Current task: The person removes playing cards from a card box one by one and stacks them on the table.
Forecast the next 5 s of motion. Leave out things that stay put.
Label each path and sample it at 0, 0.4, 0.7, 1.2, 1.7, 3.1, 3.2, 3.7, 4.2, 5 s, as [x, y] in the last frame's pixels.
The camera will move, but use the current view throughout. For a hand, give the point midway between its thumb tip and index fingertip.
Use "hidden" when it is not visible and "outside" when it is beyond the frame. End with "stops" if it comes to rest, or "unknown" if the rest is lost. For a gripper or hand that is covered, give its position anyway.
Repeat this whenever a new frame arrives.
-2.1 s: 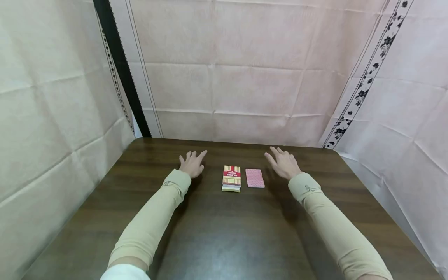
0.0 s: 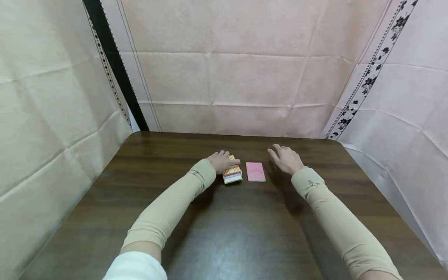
red and yellow card box: [232, 170] [229, 166] [228, 165] [227, 165] [225, 164] [219, 161] stops
pink-backed playing card: hidden hidden hidden hidden hidden [225, 162] [224, 163] [227, 163] [251, 159] [246, 163]
left hand: [230, 164] [223, 163] [221, 164] [219, 165] [220, 165] [213, 163] [213, 164] [209, 162] stops
right hand: [270, 147] [262, 146] [254, 147] [237, 159] [230, 168] [226, 172] [225, 172] [233, 171] [251, 166] [250, 169]

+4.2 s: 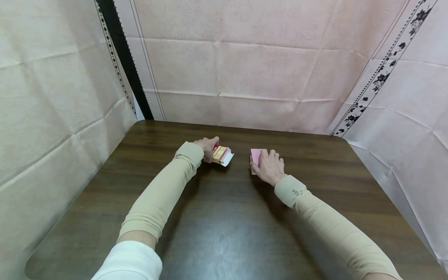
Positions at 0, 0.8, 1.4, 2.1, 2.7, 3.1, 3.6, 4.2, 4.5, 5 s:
right hand: [255, 160] [254, 163] [248, 158] [227, 166] [226, 166] [228, 165] [227, 164] [233, 162] stops

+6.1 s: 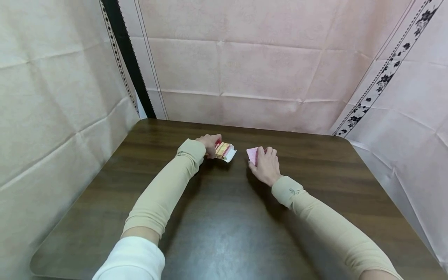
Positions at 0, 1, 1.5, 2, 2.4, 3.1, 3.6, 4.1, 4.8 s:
pink-backed playing card: [253, 155] [255, 161] [263, 162] [263, 162] [263, 162] hidden hidden hidden hidden
pink-backed playing card: hidden hidden hidden hidden [231, 159] [249, 152] [256, 159] [255, 160] [260, 160]
right hand: [253, 157] [252, 161] [231, 159] [231, 163] [228, 163] [248, 156] [255, 162] [255, 163] [234, 156]

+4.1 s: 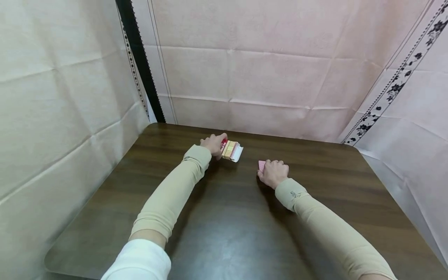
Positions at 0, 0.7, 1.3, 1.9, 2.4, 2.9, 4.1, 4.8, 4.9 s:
red and yellow card box: [230, 150] [234, 157] stops
pink-backed playing card: [262, 166] [268, 166] [272, 166] [272, 166] hidden hidden hidden hidden hidden
pink-backed playing card: hidden hidden [244, 161] [243, 164] [257, 155] [266, 161] [263, 165] [272, 165] [272, 165]
left hand: [221, 149] [227, 157] stops
right hand: [263, 169] [242, 161] [242, 166] [239, 164] [255, 157] [265, 161] [262, 161] [240, 161] [240, 161]

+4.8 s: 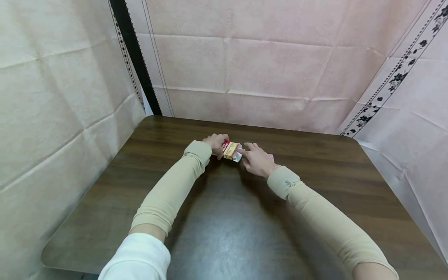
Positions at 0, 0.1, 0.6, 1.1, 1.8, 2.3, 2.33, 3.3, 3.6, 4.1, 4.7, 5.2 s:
pink-backed playing card: hidden hidden [239, 154] [239, 158] [263, 155] [262, 157] [262, 158] hidden hidden [270, 159] stops
right hand: [238, 154] [238, 155] [238, 160] [236, 161] [261, 155] [261, 157] [260, 157] [252, 152] [242, 154] [236, 160] stops

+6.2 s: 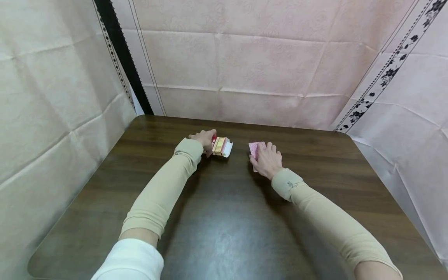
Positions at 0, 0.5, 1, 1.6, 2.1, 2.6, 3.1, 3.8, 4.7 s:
pink-backed playing card: [255, 149] [256, 154] [255, 156] [260, 156] [264, 157] [264, 157] [264, 157] [264, 157] hidden
pink-backed playing card: hidden hidden hidden hidden hidden hidden [234, 153] [235, 154] [259, 156]
left hand: [210, 147] [211, 147] [211, 147] [217, 147] [219, 149] [221, 149] [218, 148] stops
right hand: [253, 152] [255, 157] [255, 158] [244, 151] [233, 158] [233, 159] [233, 157] [236, 158] [259, 157]

